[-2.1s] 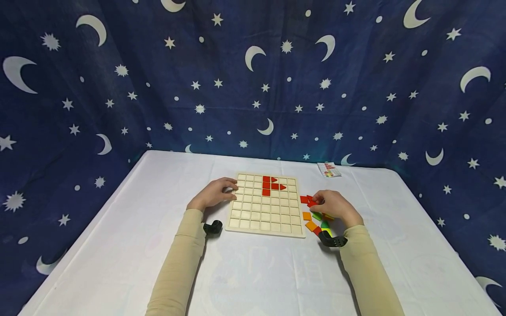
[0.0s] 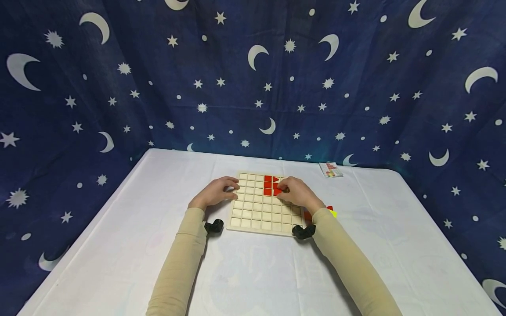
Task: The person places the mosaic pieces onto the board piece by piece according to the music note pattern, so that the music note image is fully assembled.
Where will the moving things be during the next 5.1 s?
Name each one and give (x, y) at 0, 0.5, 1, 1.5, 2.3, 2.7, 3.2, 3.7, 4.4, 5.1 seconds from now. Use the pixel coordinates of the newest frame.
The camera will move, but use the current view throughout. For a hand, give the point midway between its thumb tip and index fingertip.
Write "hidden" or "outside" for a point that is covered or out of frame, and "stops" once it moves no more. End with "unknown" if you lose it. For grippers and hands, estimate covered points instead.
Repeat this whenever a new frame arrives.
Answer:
red triangle tile: (312, 199) (312, 199) (312, 199) (312, 199) (312, 198) (316, 196) (317, 195) (315, 192) (289, 190) (284, 193)
right hand: (278, 193) (278, 193) (313, 192) (320, 202) (313, 200) (318, 199) (317, 199) (314, 196) (288, 194) (286, 194)

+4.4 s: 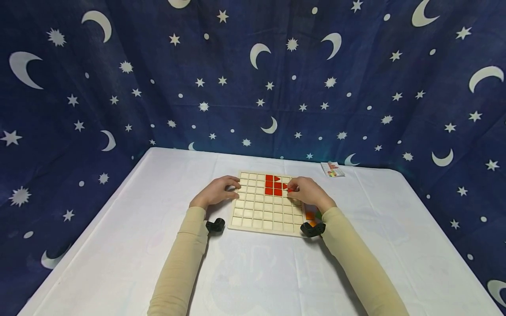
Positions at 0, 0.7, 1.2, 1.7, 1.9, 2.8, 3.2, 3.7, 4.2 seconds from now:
red triangle tile: (290, 190) (286, 193) (286, 193) (286, 193) (286, 193) (285, 193) (287, 188) (302, 192) hidden
right hand: (289, 194) (287, 194) (288, 194) (300, 190) (311, 191) (290, 195) (286, 195) (304, 192) (308, 200)

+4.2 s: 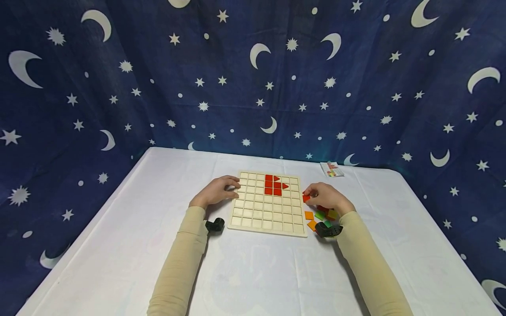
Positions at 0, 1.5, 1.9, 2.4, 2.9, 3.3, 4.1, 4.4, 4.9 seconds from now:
red square tile: (307, 197) (287, 192) stops
right hand: (308, 200) (288, 194) (291, 192) (314, 190) (309, 193) stops

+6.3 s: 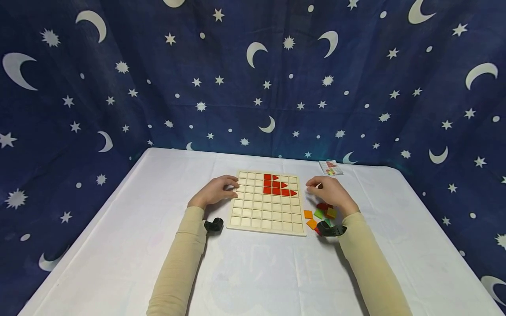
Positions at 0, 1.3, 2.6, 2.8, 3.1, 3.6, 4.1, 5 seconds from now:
orange square tile: (330, 215) (330, 215) (330, 212) (331, 212) (330, 204) (284, 195) (270, 197) (267, 198)
right hand: (310, 189) (334, 215) (331, 215) (333, 215) (330, 208) (285, 197) (271, 199) (280, 195)

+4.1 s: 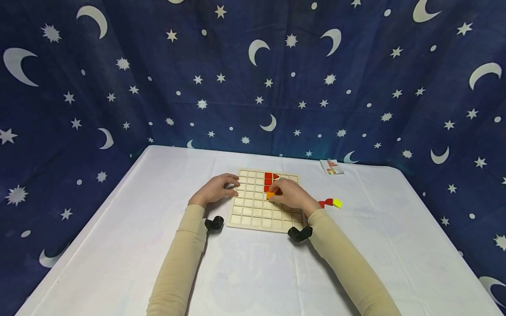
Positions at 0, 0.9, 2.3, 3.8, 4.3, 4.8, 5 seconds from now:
light green square tile: hidden hidden (317, 209) (267, 204) stops
right hand: (272, 197) (281, 194) (320, 213) (270, 206) (313, 202) (313, 215) (309, 215)

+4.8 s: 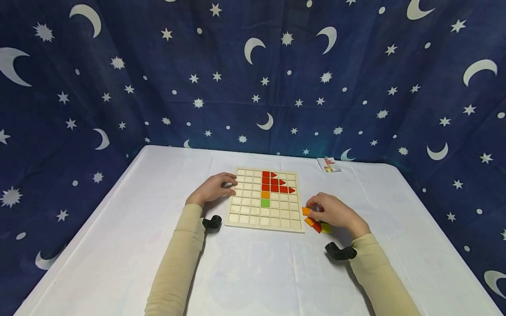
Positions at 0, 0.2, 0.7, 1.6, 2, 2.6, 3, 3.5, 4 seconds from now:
orange square tile: (306, 211) (306, 211) (308, 208) (265, 211) stops
right hand: (311, 213) (306, 213) (310, 212) (267, 213) (267, 214) (305, 213) (321, 204) (314, 200) (313, 203)

